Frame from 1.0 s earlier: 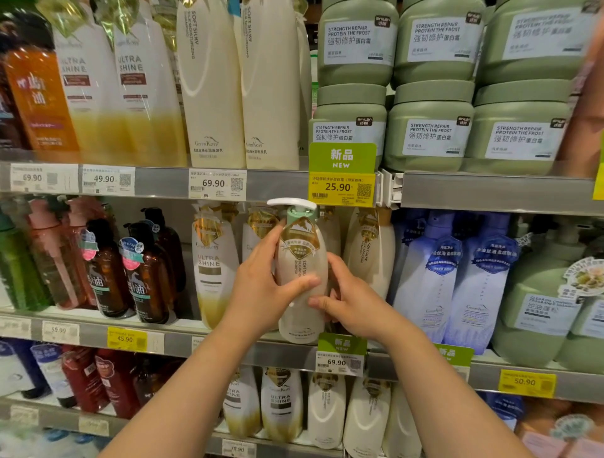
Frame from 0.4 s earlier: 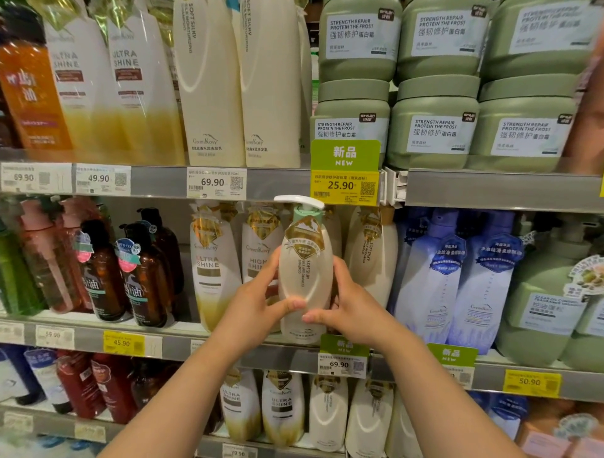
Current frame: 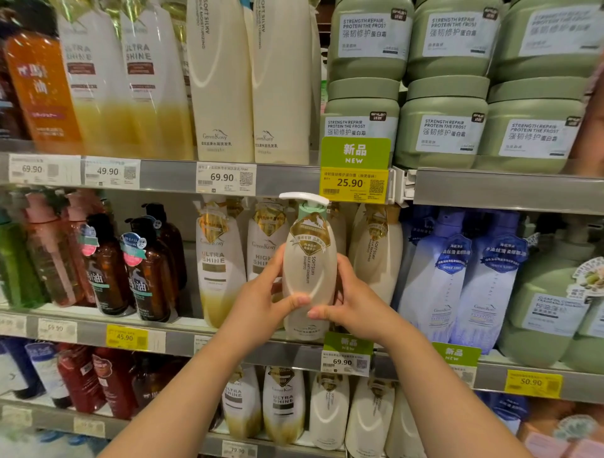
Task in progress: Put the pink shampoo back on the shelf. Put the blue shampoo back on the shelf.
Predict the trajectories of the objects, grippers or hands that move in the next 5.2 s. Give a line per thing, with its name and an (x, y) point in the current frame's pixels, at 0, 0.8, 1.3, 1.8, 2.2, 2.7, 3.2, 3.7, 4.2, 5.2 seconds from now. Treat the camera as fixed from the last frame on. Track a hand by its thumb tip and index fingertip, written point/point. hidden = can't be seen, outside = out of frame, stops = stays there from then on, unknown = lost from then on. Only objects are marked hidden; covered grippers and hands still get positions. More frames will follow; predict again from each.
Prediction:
white pump shampoo bottle with gold sticker: (310, 271) (352, 272) (345, 274) (334, 272) stops
blue pump shampoo bottle: (490, 285) (490, 285) (490, 285) (490, 285) (479, 291) (476, 291) (477, 292) (488, 291) (481, 278) (481, 278)
left hand: (311, 299)/(292, 239) (355, 295)/(346, 261) (346, 267)/(322, 257) (453, 267)/(420, 221) (469, 263)/(436, 238) (460, 261)/(446, 240) (455, 263)/(436, 239) (472, 283)/(432, 240) outside/(567, 229) outside/(542, 246)
right hand: (304, 314)/(319, 250) (339, 314)/(362, 258) (349, 277)/(368, 250) (510, 229)/(517, 242) (471, 243)/(503, 238) (468, 248)/(493, 247) (483, 232)/(491, 228) (500, 243)/(504, 246) outside outside

